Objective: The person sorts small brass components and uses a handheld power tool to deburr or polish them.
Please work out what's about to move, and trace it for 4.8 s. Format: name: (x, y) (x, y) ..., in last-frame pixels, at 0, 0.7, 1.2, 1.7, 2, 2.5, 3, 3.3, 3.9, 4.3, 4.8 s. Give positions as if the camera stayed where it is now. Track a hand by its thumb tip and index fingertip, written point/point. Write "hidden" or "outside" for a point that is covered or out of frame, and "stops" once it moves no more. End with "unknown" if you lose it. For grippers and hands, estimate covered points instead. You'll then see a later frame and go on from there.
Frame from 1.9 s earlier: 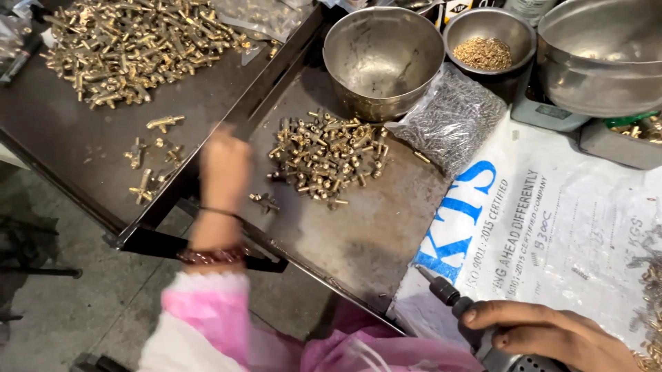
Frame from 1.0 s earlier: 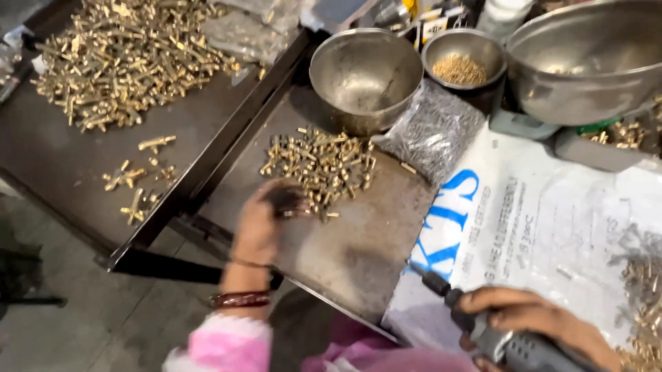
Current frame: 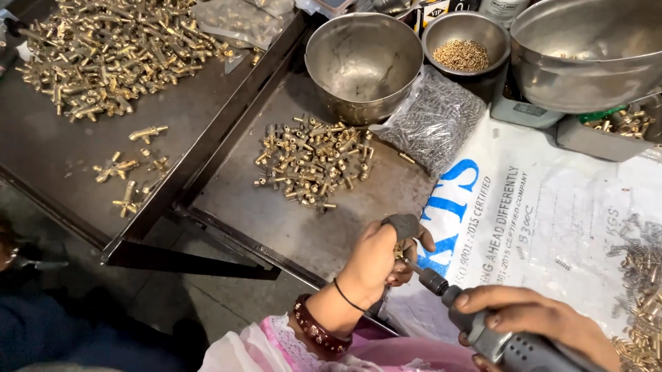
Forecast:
grey handheld power tool: (522, 349) (499, 359) (501, 348) (511, 341) (539, 321) (528, 307) (526, 315) (488, 342) (474, 349) (473, 351) (491, 345)
brass valve fitting: (267, 182) (267, 182) (267, 182) (265, 195) (397, 260) (392, 243) (396, 242) (402, 248) (397, 253) (395, 253) hidden
left hand: (408, 217)/(425, 248) (413, 232)/(428, 262) (221, 162)/(209, 149) (275, 199)/(277, 185) (402, 235)/(411, 246) (398, 213)/(409, 241) (398, 212)/(415, 242) (404, 226)/(415, 249) (400, 229)/(415, 252) (403, 234)/(416, 253) (271, 168)/(267, 162)
right hand: (498, 347)/(493, 317) (503, 365)/(482, 348) (502, 348)/(477, 326) (482, 346)/(476, 311) (485, 331)/(494, 284) (479, 321)/(488, 274) (477, 328)/(486, 284) (481, 354)/(454, 311) outside/(443, 326) outside/(442, 329) (486, 360)/(464, 326)

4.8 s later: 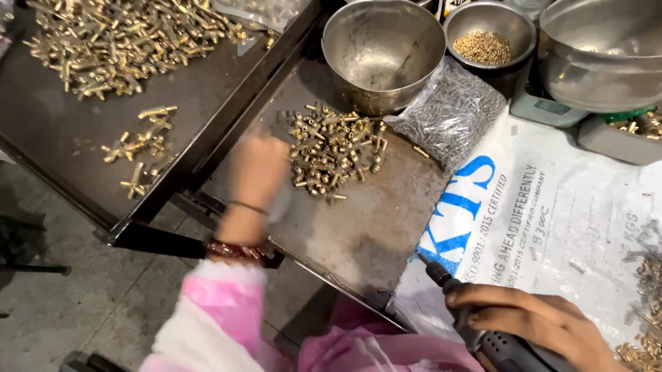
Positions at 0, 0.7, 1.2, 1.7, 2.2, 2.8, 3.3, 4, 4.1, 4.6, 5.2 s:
grey handheld power tool: (502, 346) (533, 339) (567, 320) (564, 319) (522, 349) (518, 348) (517, 344) (521, 333) (532, 328) (550, 322) (569, 304)
brass valve fitting: hidden (264, 168) (387, 238) (405, 238) (405, 246) (409, 253) hidden hidden hidden hidden hidden
brass valve fitting: hidden hidden hidden hidden hidden hidden hidden (284, 162) (352, 191) (404, 239) (401, 241)
left hand: (279, 153)/(276, 146) (268, 191)/(270, 169) (386, 205)/(389, 230) (404, 202)/(424, 240) (416, 218)/(429, 247) (423, 227)/(435, 251) (237, 133)/(228, 110) (298, 158)/(295, 143) (341, 166)/(349, 169) (407, 207)/(422, 237) (399, 204)/(421, 236)
right hand: (495, 360)/(473, 324) (492, 345)/(499, 311) (511, 330)/(533, 283) (506, 328)/(517, 280) (483, 352)/(491, 322) (482, 356)/(489, 326) (475, 345)/(485, 318) (477, 332)/(482, 303) (480, 329)/(489, 294) (496, 330)/(510, 285) (521, 324)/(528, 265)

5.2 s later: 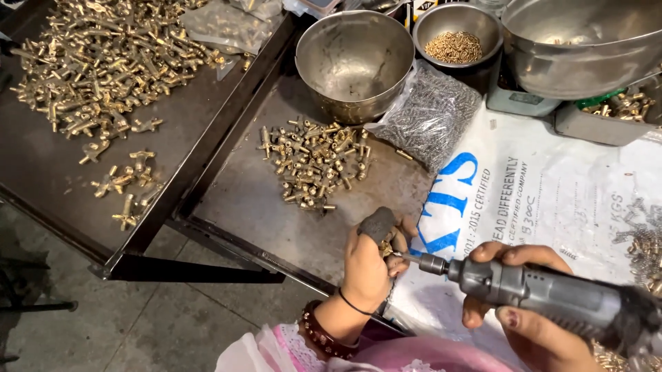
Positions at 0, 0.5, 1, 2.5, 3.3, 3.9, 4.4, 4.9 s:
grey handheld power tool: (548, 295) (552, 291) (551, 302) (556, 295) (531, 336) (486, 346) (542, 334) (541, 337)
brass valve fitting: (387, 248) (396, 253) (387, 246) (384, 250) (391, 255) (396, 261) (392, 241) (394, 247)
left hand: (380, 212)/(405, 241) (388, 223)/(412, 234) (374, 206)/(408, 231) (383, 216)/(407, 231) (396, 222)/(418, 234) (420, 236)/(432, 257) (404, 203)/(430, 242) (408, 214)/(433, 238)
right hand: (506, 320)/(507, 260) (511, 314)/(508, 256) (506, 323)/(511, 267) (517, 320)/(515, 259) (494, 340)/(495, 304) outside/(470, 361) (491, 340)/(494, 305) (492, 342)/(497, 305)

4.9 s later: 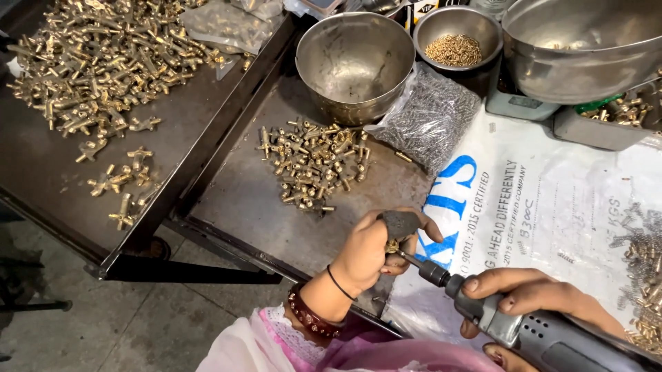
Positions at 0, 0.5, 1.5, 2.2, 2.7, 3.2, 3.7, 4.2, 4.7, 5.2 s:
grey handheld power tool: (538, 335) (565, 301) (516, 289) (534, 285) (541, 286) (531, 298) (475, 337) (463, 330) (491, 328) (496, 312)
brass valve fitting: (264, 142) (264, 142) (266, 144) (390, 234) (397, 231) (391, 235) (395, 243) (392, 241) (359, 219) hidden
left hand: (407, 214)/(432, 237) (403, 218)/(425, 222) (262, 153)/(272, 135) (393, 201)/(407, 224) (401, 196)/(417, 225) (398, 201)/(418, 220) (414, 221)/(423, 244) (408, 218)/(419, 241) (366, 196)/(371, 212) (263, 140)/(258, 127)
right hand: (489, 340)/(495, 303) (513, 321)/(519, 263) (471, 311)/(470, 261) (487, 305)/(496, 248) (501, 306)/(504, 247) (491, 316)/(498, 262) (486, 361)/(446, 322) (476, 366)/(448, 334) (473, 345)/(460, 309) (465, 324)/(469, 292)

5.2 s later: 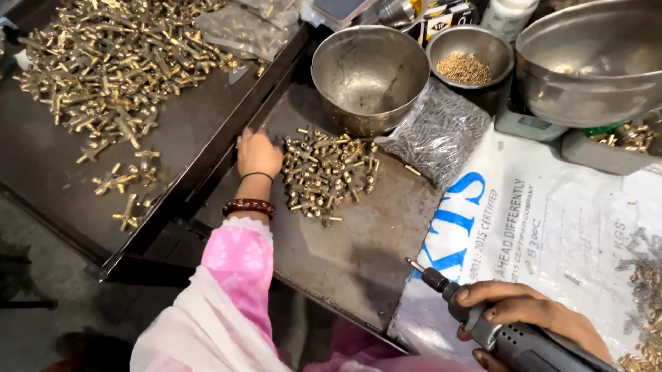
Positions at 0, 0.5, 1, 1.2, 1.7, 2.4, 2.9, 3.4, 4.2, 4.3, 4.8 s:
grey handheld power tool: (512, 338) (518, 325) (559, 324) (551, 339) (550, 349) (571, 288) (575, 294) (585, 308) outside stops
brass valve fitting: (275, 143) (272, 149) (412, 248) (413, 255) (404, 240) (412, 248) (418, 259) (396, 229) (387, 242) (384, 238) (379, 238)
left hand: (270, 145)/(265, 131) (260, 139)/(268, 129) (417, 213)/(429, 239) (421, 221)/(430, 249) (400, 203)/(424, 239) (396, 223)/(414, 225) (407, 236)/(421, 232) (391, 203)/(410, 214) (388, 209)/(407, 227) (385, 208)/(404, 226) (375, 208)/(396, 225)
right hand: (477, 349)/(484, 316) (482, 330)/(489, 294) (505, 338)/(515, 274) (503, 350)/(515, 292) (503, 353)/(517, 298) (560, 288)/(538, 252) (553, 288)/(529, 255) (544, 315)/(548, 260) (453, 317)/(430, 300) (435, 316)/(416, 302) (402, 320)/(390, 310)

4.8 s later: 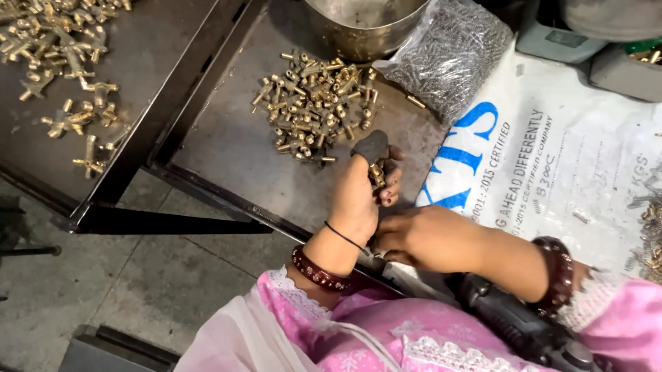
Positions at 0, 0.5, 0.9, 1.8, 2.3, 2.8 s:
brass valve fitting: (376, 175) (366, 176) (377, 184) (408, 201) (407, 206) hidden
tiny brass screw: hidden hidden (420, 180) (410, 203) hidden hidden
left hand: (372, 141)/(396, 160) (359, 146)/(385, 159) (376, 152)/(397, 164) (409, 168)/(427, 177) (415, 169)/(433, 193) (437, 273)/(447, 262)
right hand: (397, 261)/(385, 250) (389, 263)/(378, 254) (419, 196)/(419, 182) (423, 207)/(424, 196) (480, 250)/(480, 239) (536, 282)/(524, 279)

